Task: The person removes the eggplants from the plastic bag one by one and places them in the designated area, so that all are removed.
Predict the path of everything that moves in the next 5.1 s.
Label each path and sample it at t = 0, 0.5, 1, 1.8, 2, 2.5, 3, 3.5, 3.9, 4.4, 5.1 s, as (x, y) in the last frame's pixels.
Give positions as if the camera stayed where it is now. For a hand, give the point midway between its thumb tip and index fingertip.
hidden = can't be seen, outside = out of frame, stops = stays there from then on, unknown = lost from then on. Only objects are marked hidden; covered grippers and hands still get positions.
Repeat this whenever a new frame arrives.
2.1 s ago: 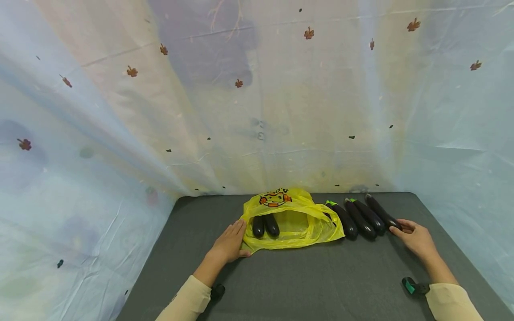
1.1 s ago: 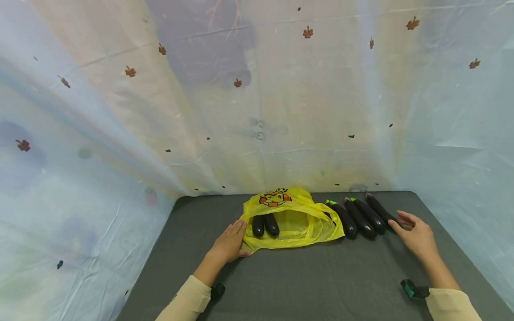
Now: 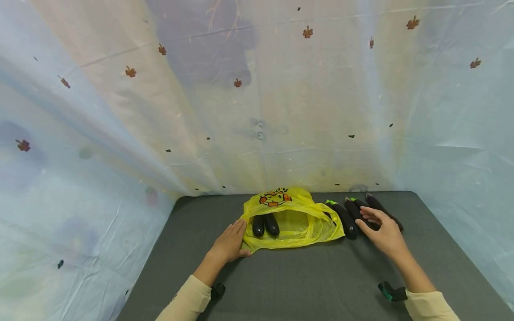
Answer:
right hand: (356, 216) (338, 220) (320, 226) (293, 234) (288, 235) (280, 236) (275, 236) (272, 234) (271, 233) (271, 232) (275, 233)

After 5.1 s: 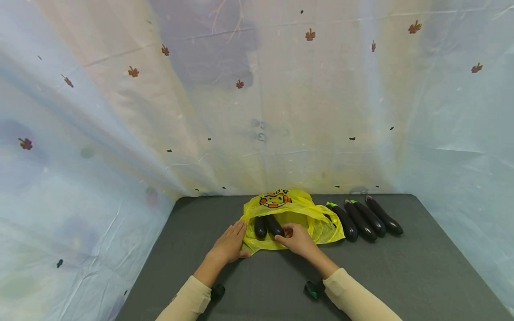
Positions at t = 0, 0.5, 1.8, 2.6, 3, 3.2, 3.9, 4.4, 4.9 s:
dark purple eggplant with green stem: (274, 226) (279, 225) (300, 229) (312, 230) (321, 231) (324, 231) (339, 219) (354, 210) (367, 205)
right hand: (275, 234) (282, 233) (306, 236) (323, 236) (334, 237) (339, 236) (356, 227) (369, 220) (379, 215)

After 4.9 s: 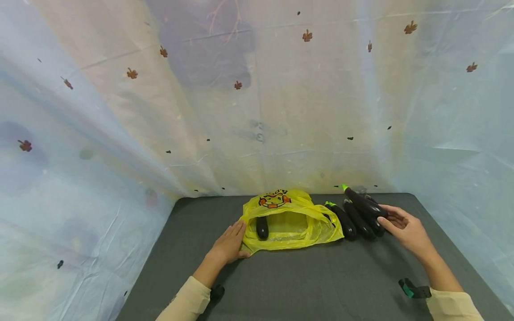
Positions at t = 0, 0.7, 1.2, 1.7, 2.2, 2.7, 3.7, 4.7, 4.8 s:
dark purple eggplant with green stem: (365, 204) (383, 203) (391, 207) stops
right hand: (377, 214) (391, 211) (401, 215) (404, 217) (404, 219) (402, 220) (411, 221) (377, 216) (373, 216)

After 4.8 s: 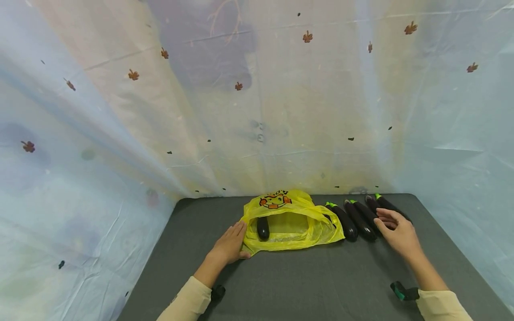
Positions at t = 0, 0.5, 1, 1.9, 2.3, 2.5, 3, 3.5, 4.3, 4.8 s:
right hand: (374, 216) (353, 218) (336, 223) (311, 228) (295, 232) (288, 234) (274, 237) (267, 237) (262, 234) (260, 234)

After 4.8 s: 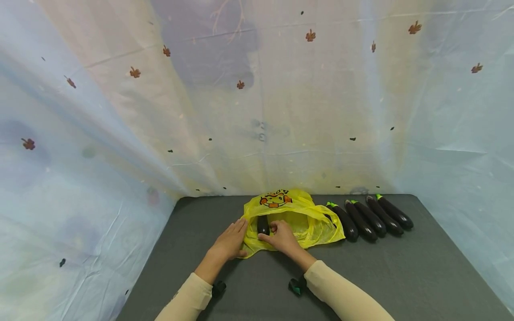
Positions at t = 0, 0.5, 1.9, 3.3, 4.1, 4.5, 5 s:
dark purple eggplant with green stem: (263, 226) (263, 226) (279, 228) (310, 234) (335, 233) (349, 228) (366, 217)
right hand: (261, 233) (261, 234) (282, 236) (318, 241) (347, 240) (361, 236) (378, 227)

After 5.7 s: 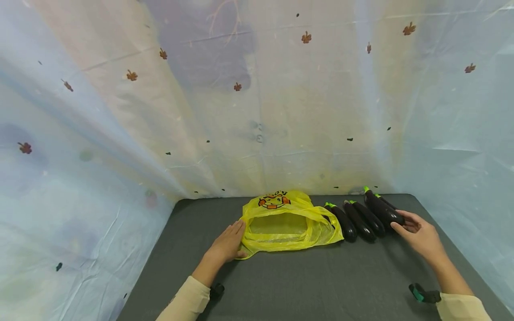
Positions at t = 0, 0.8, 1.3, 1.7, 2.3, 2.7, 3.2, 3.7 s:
dark purple eggplant with green stem: (384, 209) (403, 207) (409, 207) (408, 209) (406, 210) stops
right hand: (392, 219) (412, 215) (418, 216) (419, 217) (417, 218) (417, 220) stops

